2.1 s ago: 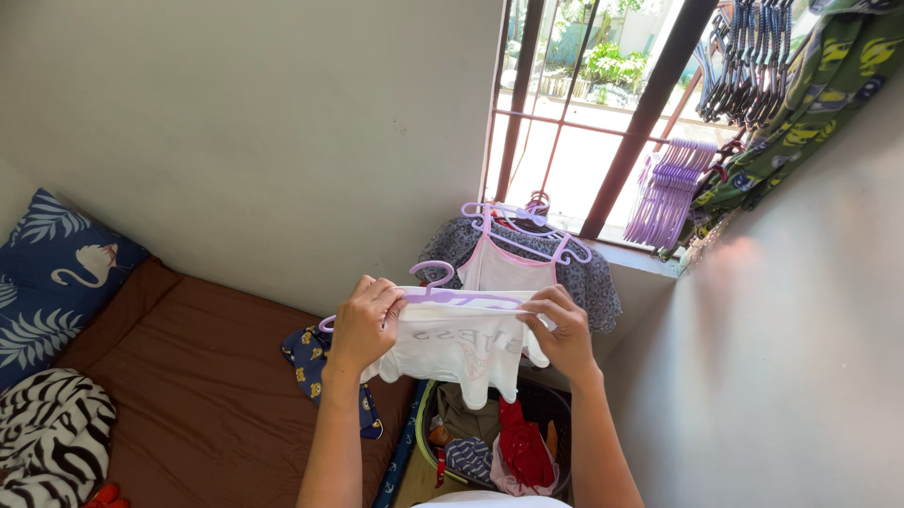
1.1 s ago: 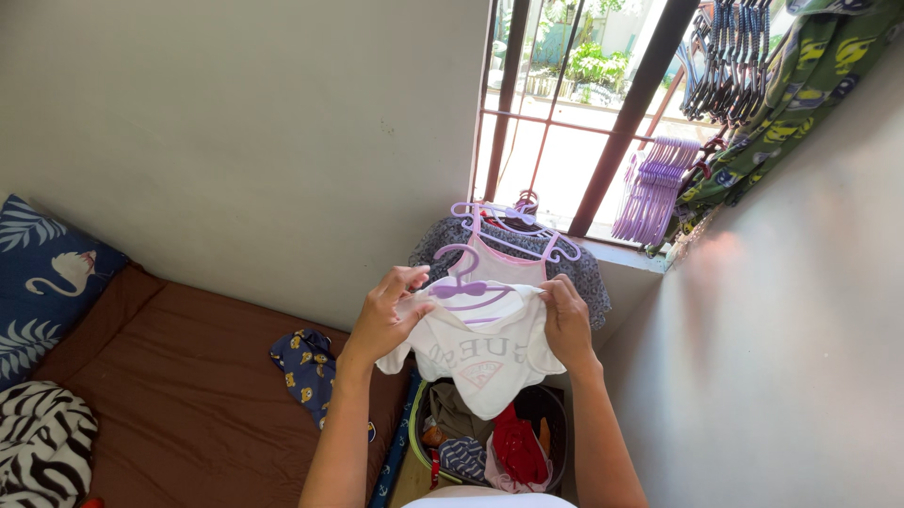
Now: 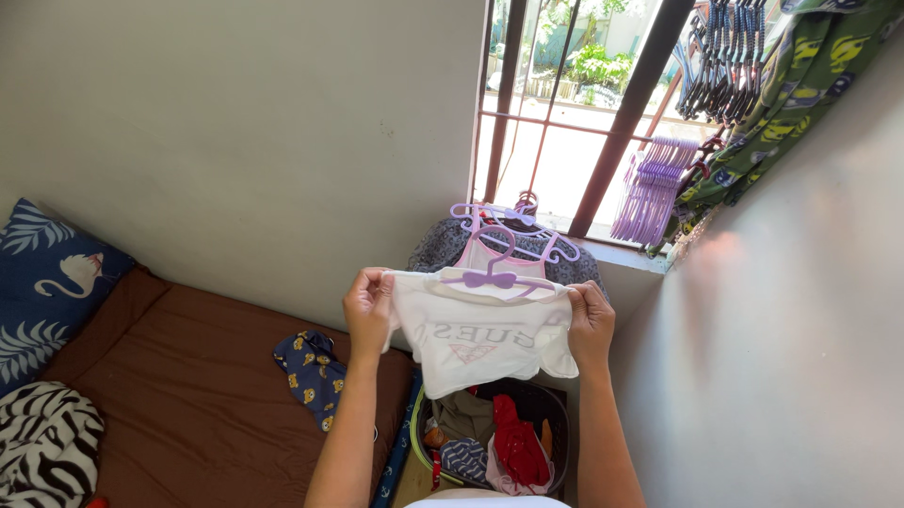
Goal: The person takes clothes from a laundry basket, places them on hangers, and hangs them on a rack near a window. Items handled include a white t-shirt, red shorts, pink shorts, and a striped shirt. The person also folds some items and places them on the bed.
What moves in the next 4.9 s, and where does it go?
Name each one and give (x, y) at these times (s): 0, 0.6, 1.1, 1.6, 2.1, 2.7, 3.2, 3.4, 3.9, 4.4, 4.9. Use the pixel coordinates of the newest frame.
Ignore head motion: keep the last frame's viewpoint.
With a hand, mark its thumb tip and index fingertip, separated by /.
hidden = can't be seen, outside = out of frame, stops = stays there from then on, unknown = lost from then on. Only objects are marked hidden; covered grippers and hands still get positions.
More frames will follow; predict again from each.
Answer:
white GUESS t-shirt: (483, 336) (486, 307) (490, 312) (504, 289) (515, 270) (505, 286) (501, 287) (503, 286) (501, 285) (502, 298) (502, 297)
purple plastic hanger with bow: (489, 281) (508, 252) (519, 244) (523, 224) (535, 207) (522, 219) stops
left hand: (392, 273)/(393, 278) (429, 330)/(423, 315) (421, 326)/(424, 327) (447, 293)/(449, 284) (462, 260)/(463, 248) (443, 301)/(446, 295) (442, 319)/(445, 317) (441, 319)/(446, 320) (429, 316)/(436, 322) (424, 324)/(426, 332) (419, 335)/(421, 337)
right hand: (571, 288)/(567, 294) (589, 275)/(577, 284) (588, 275)/(579, 285) (600, 240)/(588, 239) (605, 234)/(597, 226) (583, 236)/(589, 230) (540, 327)/(542, 334) (522, 332)/(499, 347) (551, 328)/(545, 315) (573, 367)/(560, 362) (566, 367)/(553, 370)

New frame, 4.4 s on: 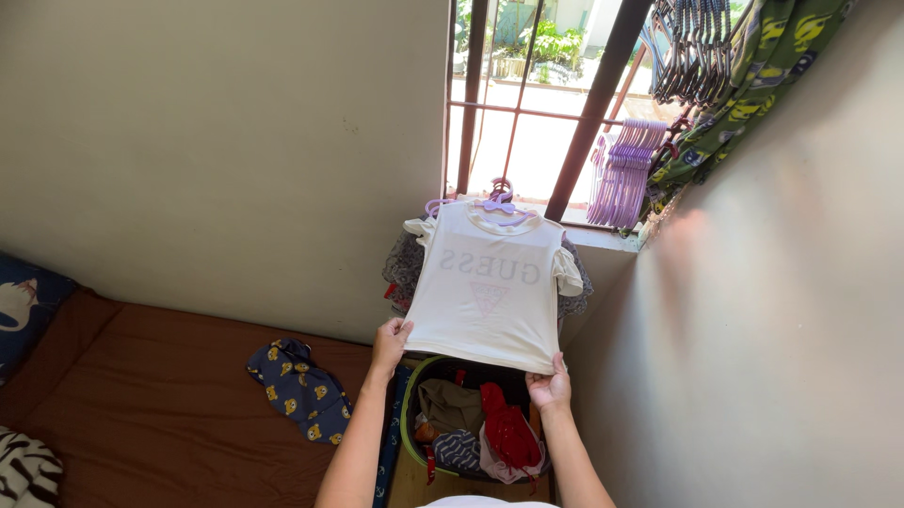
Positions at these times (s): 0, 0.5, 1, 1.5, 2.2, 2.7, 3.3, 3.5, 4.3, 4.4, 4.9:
left hand: (413, 318)/(416, 326) (409, 329)/(411, 332) (410, 292)/(408, 288) (403, 224)/(397, 224) (386, 229)/(392, 216) (382, 220)/(382, 218) (380, 270)/(371, 262) (407, 307)/(405, 300) (395, 388)/(400, 379) (395, 393)/(400, 384) (408, 425)/(414, 413)
right hand: (563, 345)/(549, 343) (557, 347)/(543, 351) (553, 335)/(551, 337) (592, 286)/(593, 275) (591, 276)/(595, 264) (595, 281)/(599, 262) (589, 316)/(592, 307) (549, 317)/(555, 303) (512, 415)/(501, 406) (508, 419)/(496, 409) (512, 429)/(505, 420)

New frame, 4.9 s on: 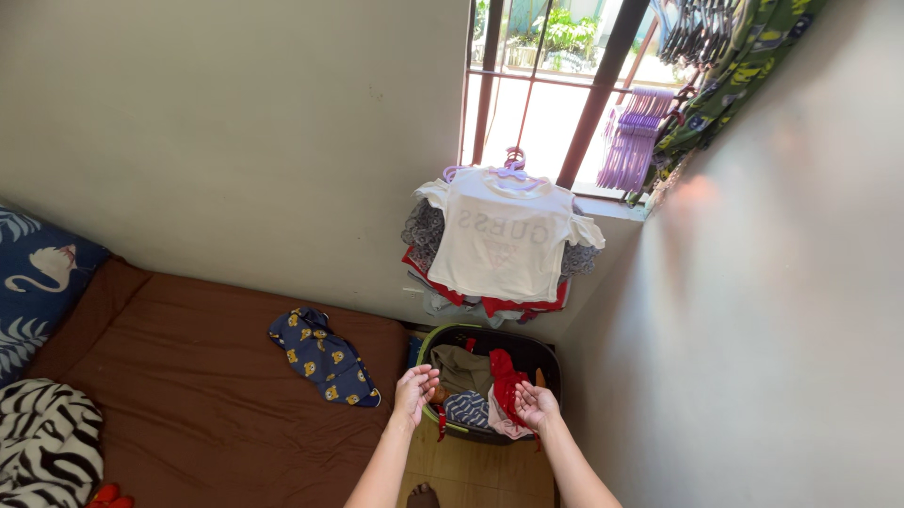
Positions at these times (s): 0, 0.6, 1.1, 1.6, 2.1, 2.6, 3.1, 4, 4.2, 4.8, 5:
red shorts: (507, 385) (507, 385) (514, 381) (517, 382) (480, 364) (476, 325) (458, 321) (501, 307) (502, 310) (509, 281) (508, 275)
left hand: (427, 370)/(432, 360) (444, 400)/(450, 390) (430, 381)/(435, 374) (422, 385)/(426, 378) (441, 367)/(445, 358) (457, 317)/(457, 305) (431, 279)/(428, 270) (467, 293)/(469, 276) (464, 290)/(466, 275) (467, 257)/(468, 248) (465, 239)/(469, 233)
right hand: (524, 380)/(517, 372) (512, 396)/(505, 389) (494, 381)/(497, 375) (497, 375)/(505, 379) (484, 340)/(491, 349) (501, 297)/(488, 278) (528, 291)/(526, 279) (513, 260)/(505, 240) (535, 257)/(530, 242) (572, 254)/(571, 243) (555, 274)/(569, 268)

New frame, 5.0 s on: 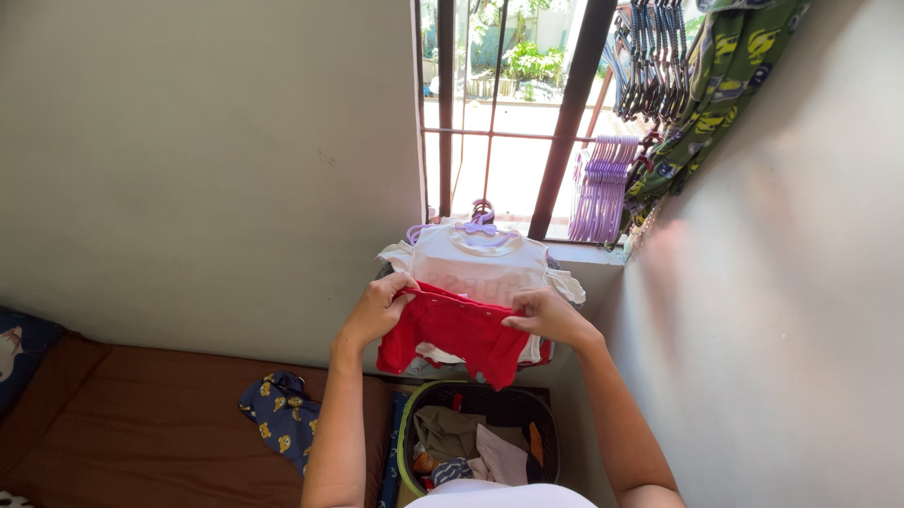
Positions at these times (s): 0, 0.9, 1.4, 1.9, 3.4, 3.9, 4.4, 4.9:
red shorts: (458, 329) (466, 362) (438, 370) (426, 371) (445, 343) (445, 344) (435, 347) (446, 348)
purple plastic hanger with bow: hidden hidden hidden (589, 184) (537, 267) (525, 284) (512, 285) (505, 282)
left hand: (412, 296)/(415, 290) (409, 318)/(425, 308) (421, 341)/(440, 330) (418, 348)/(436, 334) (439, 305)/(446, 298) (439, 305)/(444, 299) (431, 293)/(431, 289) (413, 289)/(403, 275)
right hand: (506, 324)/(520, 316) (524, 339)/(520, 316) (558, 229)/(577, 225) (583, 211)/(597, 197) (543, 301)/(538, 302) (530, 304)/(525, 305) (510, 322)/(504, 324) (534, 323)/(529, 311)

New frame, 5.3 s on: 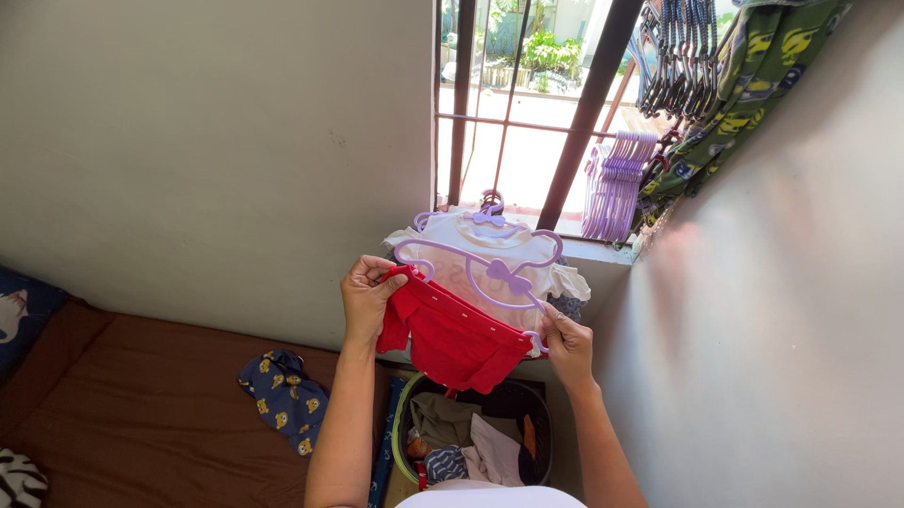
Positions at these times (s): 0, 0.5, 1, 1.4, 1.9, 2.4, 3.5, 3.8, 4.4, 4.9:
red shorts: (452, 336) (452, 338) (452, 347) (451, 352) (465, 350) (481, 337) (478, 265) (472, 268) (477, 292) (474, 294)
purple plastic hanger with bow: (506, 278) (499, 285) (498, 283) (495, 285) (501, 278) (522, 253) (495, 213) (491, 218) stops
left hand: (405, 274)/(391, 267) (404, 281)/(392, 275) (402, 283)/(393, 281) (399, 277)/(382, 283) (414, 286)/(406, 276) (411, 321)/(413, 307) (408, 251)/(409, 254) (399, 260)/(400, 264) (402, 294)/(401, 294) (398, 309)/(400, 308)
right hand: (544, 319)/(541, 301) (543, 327)/(537, 308) (541, 324)/(538, 307) (536, 326)/(531, 310) (553, 315)/(548, 316) (586, 289)/(578, 294) (566, 223)/(549, 224) (553, 215)/(536, 221) (539, 267)/(533, 265) (528, 326)/(525, 315)

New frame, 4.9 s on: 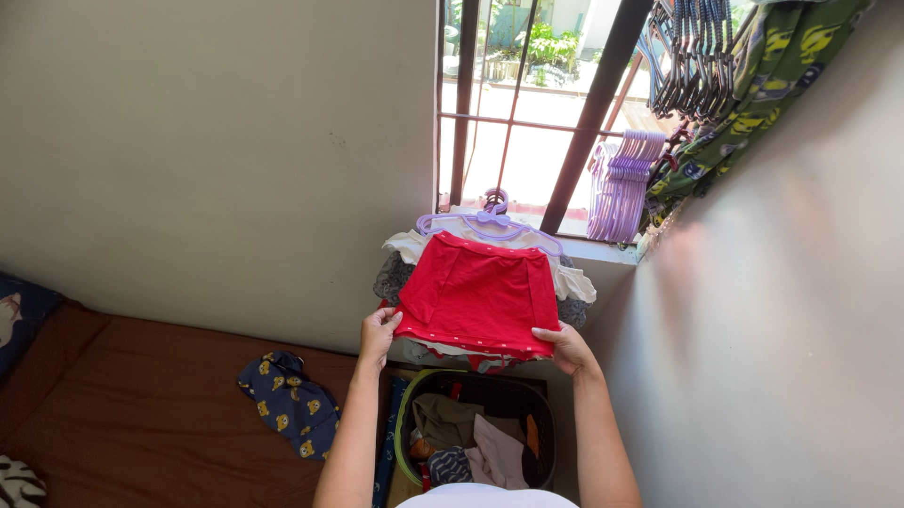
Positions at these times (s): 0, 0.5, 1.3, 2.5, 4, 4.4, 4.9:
pale pink shorts: (496, 454) (496, 454) (496, 454) (496, 454) (497, 438) (469, 446) (438, 399)
left hand: (401, 311)/(404, 311) (405, 318)/(401, 317) (382, 386)/(377, 374) (413, 460)/(408, 444) (391, 458)/(389, 449) (402, 442)/(402, 431) (421, 427)/(414, 398)
right hand: (535, 329)/(531, 318) (529, 340)/(533, 345) (494, 423)/(499, 422) (481, 491)/(481, 483) (467, 463)/(475, 432) (459, 447)/(467, 419) (448, 401)/(441, 377)

